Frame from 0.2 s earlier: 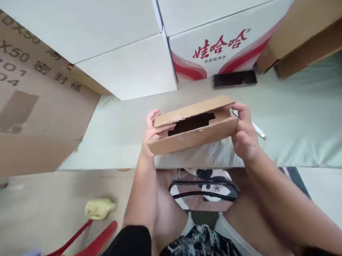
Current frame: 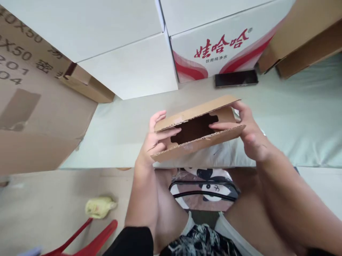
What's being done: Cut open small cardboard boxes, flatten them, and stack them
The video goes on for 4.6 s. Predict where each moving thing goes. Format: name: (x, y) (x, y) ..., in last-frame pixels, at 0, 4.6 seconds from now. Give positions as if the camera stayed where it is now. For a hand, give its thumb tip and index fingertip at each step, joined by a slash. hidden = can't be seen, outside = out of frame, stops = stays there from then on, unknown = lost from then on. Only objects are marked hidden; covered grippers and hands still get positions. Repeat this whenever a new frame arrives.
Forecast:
left hand: (168, 140)/(179, 131) (205, 105)/(194, 103)
right hand: (243, 139)/(209, 127) outside

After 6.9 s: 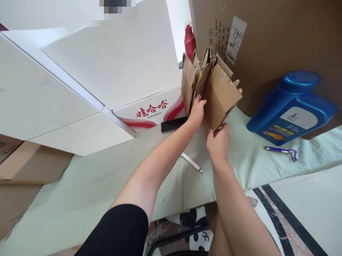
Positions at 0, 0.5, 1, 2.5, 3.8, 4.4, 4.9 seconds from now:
small brown cardboard box: (221, 96) (218, 86) (205, 81) (209, 112) stops
small cardboard box with torn patch: (36, 164) (36, 164) (36, 164) (36, 164) (33, 173) (86, 199) (108, 184)
stack of flattened cardboard boxes: (195, 80) (197, 80) (191, 81) (208, 98) stops
left hand: (204, 100)/(201, 93) (217, 108)/(209, 103) (208, 101)/(206, 108) (101, 195)/(98, 192) (26, 231)/(24, 229) (8, 227)/(19, 213) (49, 200)/(67, 177)
right hand: (211, 132)/(214, 123) (200, 130)/(202, 119) (200, 130)/(205, 119) (154, 165)/(157, 161) (33, 190)/(25, 188) (73, 211)/(69, 212) (106, 200)/(105, 181)

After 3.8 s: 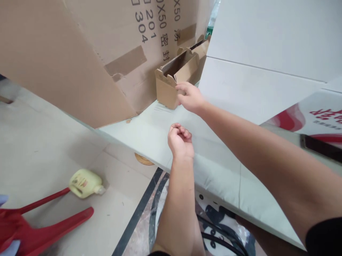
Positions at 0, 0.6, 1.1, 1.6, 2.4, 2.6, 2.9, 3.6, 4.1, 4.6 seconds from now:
small cardboard box with torn patch: (175, 80) (243, 148) (286, 159) (316, 176) (325, 186) (328, 189) outside (337, 188) (326, 183) (301, 172)
left hand: (182, 131)/(176, 127) (183, 118)/(187, 113) (270, 134)/(256, 117) outside/(322, 146) (330, 179)/(320, 150) outside/(317, 153) outside/(320, 159) outside/(329, 169) (340, 189)/(302, 159) (322, 175)/(291, 138)
right hand: (179, 97)/(172, 90) (313, 173)/(300, 168) outside outside outside outside outside outside outside unknown

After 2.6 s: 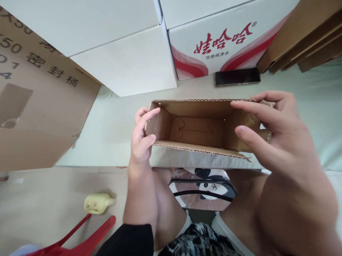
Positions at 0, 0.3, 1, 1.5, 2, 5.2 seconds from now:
small cardboard box with torn patch: (202, 128) (198, 141) (200, 127) (197, 127) (197, 122) (204, 129)
left hand: (159, 141)/(158, 112) (157, 146)/(160, 116) (160, 141)/(170, 120) (161, 137)/(168, 117) (171, 126)/(153, 104) (165, 118)/(162, 124)
right hand: (233, 128)/(228, 106) (250, 123)/(240, 106) (228, 128)/(220, 102) (240, 143)/(208, 115) unknown

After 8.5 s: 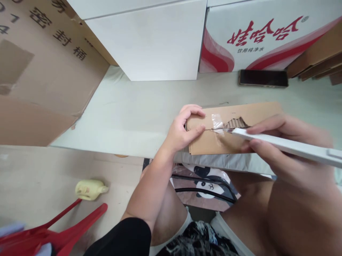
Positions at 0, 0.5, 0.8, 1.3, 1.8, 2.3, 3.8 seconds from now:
white utility knife: (283, 144) (278, 158) (278, 158) (278, 157) (279, 157) (279, 156) (286, 148)
right hand: (242, 140)/(245, 138) (230, 142)/(230, 140) (230, 141)/(232, 140) (226, 142)/(229, 138) (225, 141)/(226, 138) (226, 140)/(227, 138) (239, 136)/(241, 141)

